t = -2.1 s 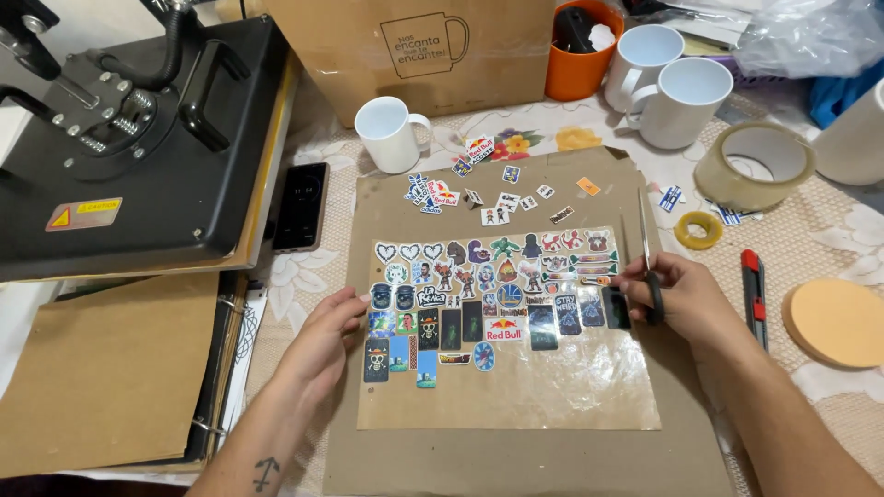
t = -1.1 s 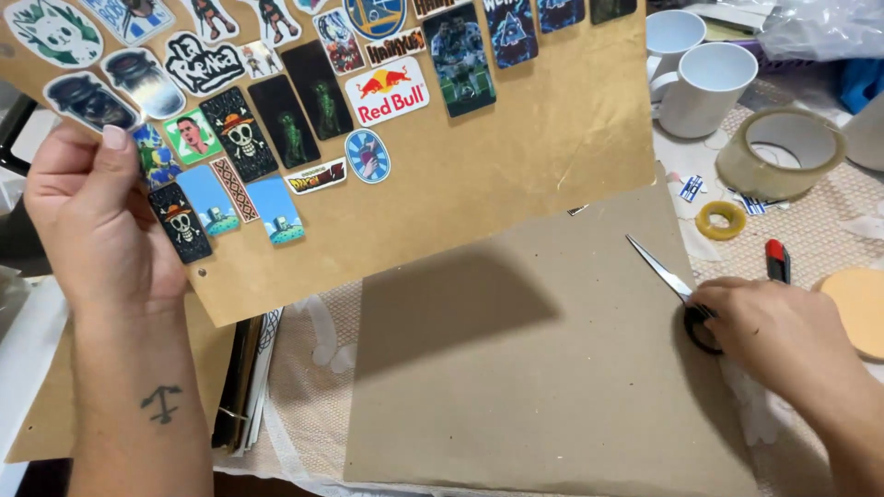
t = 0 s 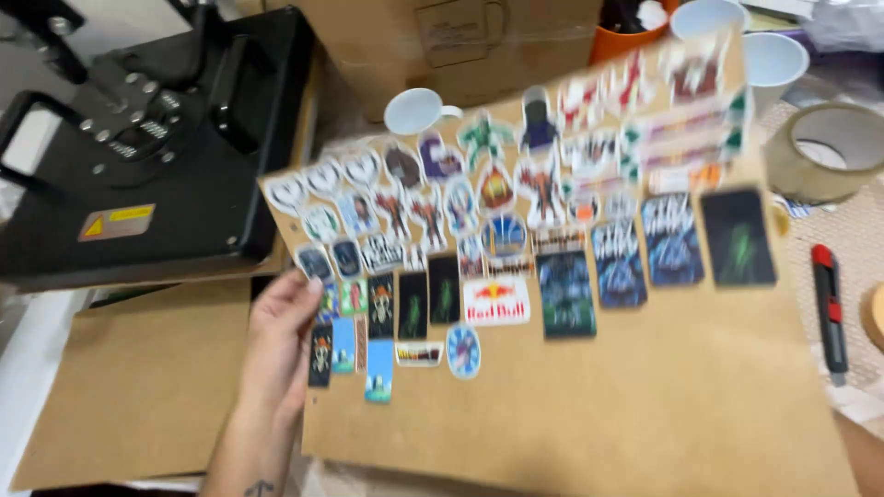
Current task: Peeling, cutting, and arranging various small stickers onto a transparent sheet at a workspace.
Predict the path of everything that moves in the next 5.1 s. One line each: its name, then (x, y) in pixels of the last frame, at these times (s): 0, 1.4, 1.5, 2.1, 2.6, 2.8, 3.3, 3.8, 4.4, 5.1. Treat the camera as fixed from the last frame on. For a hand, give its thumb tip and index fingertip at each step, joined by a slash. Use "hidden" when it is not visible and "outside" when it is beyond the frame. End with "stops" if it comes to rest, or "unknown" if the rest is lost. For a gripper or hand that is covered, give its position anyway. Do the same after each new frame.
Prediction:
brown sheet covered with stickers: (490, 304) (509, 228) stops
black-handled scissors: (755, 420) (755, 420) (755, 420) (755, 420) (755, 420) (812, 364) outside outside outside outside
left hand: (323, 279)/(325, 268) (311, 246)/(309, 229) (309, 254)/(312, 236) (334, 263)/(339, 251) (336, 253)/(341, 238) (320, 249)/(317, 233) (424, 162)/(432, 138) outside outside outside
right hand: (525, 278)/(520, 251) outside outside (711, 31)/outside (752, 181)/(815, 127) (755, 175)/(779, 118) (762, 166)/(796, 108) (735, 147)/(779, 121) (720, 160)/(756, 132) (723, 159)/(756, 131)

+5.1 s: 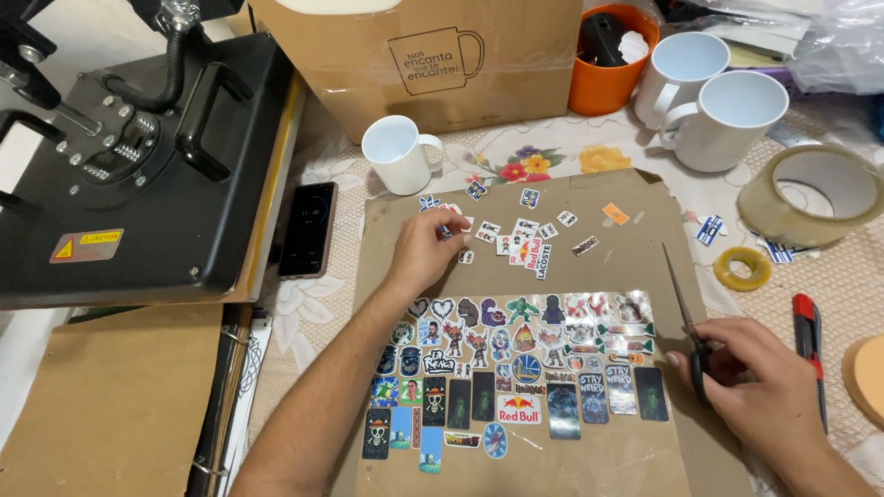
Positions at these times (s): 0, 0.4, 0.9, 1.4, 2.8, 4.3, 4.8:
black-handled scissors: (689, 331) (694, 334) (688, 329) (689, 348) (430, 407) (406, 410) (457, 389)
small white sticker with dark figures: (525, 228) (525, 228) (522, 226) (530, 272) (500, 341) (481, 327) (495, 329)
left hand: (469, 234)/(469, 228) (495, 210)/(519, 217) (518, 236)/(517, 225) (526, 277)/(530, 253) (487, 344)/(513, 335) (476, 332)/(484, 323) (492, 342)/(495, 329)
right hand: (678, 359)/(692, 336) (681, 363)/(695, 336) (675, 358)/(690, 336) (662, 357)/(680, 337) (484, 387)/(494, 364) (484, 385)/(503, 398) (528, 411)/(537, 404)

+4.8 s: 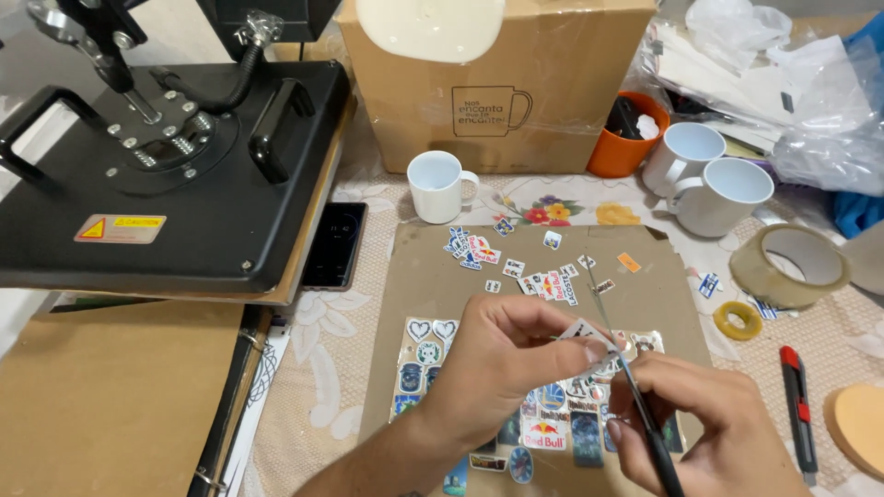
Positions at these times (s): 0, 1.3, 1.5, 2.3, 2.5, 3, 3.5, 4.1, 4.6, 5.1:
black-handled scissors: (628, 376) outside outside outside (864, 495) (852, 475) (843, 479) stops
small white sticker with dark figures: (588, 345) outside outside (881, 448) outside (864, 436) (883, 420) (879, 416) (867, 421) (867, 424)
left hand: (601, 353)/(601, 342) outside outside outside outside (879, 428)/(878, 436) outside/(866, 454) outside/(853, 453) (883, 410)/(878, 428) outside/(878, 436)
right hand: (608, 426)/(618, 420) (880, 492)/outside outside outside (806, 495)/(814, 493) (793, 475)/(798, 473) (781, 486)/(797, 496) (778, 481)/(794, 493) (776, 485)/(796, 492) (774, 488)/(790, 494)

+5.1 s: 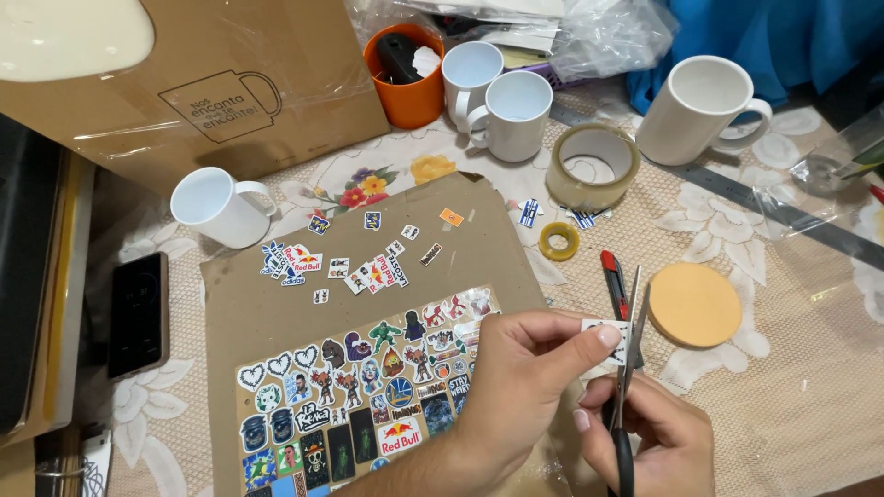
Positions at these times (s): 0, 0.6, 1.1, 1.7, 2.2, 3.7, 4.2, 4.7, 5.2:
black-handled scissors: (623, 384) (627, 385) (629, 387) (629, 387) (641, 389) (647, 402) (617, 388) (646, 375) (655, 355)
small white sticker with dark figures: (605, 344) (605, 343) (614, 352) (614, 352) (627, 358) (611, 368) (580, 356) (577, 370) (579, 344)
left hand: (618, 330)/(615, 352) (615, 330)/(606, 354) (623, 339)/(621, 353) (624, 340)/(623, 347) (626, 349)/(627, 365) (617, 363)/(611, 362) (584, 350)/(579, 349) (577, 368)/(577, 368) (579, 337)/(584, 330)
right hand: (576, 412)/(589, 414) (586, 413)/(591, 406) (586, 416)/(592, 411) (583, 414)/(601, 422) (594, 411)/(604, 412) (608, 432)/(624, 438) (580, 433)/(596, 429) (593, 413)/(605, 402) (581, 377)/(606, 373)

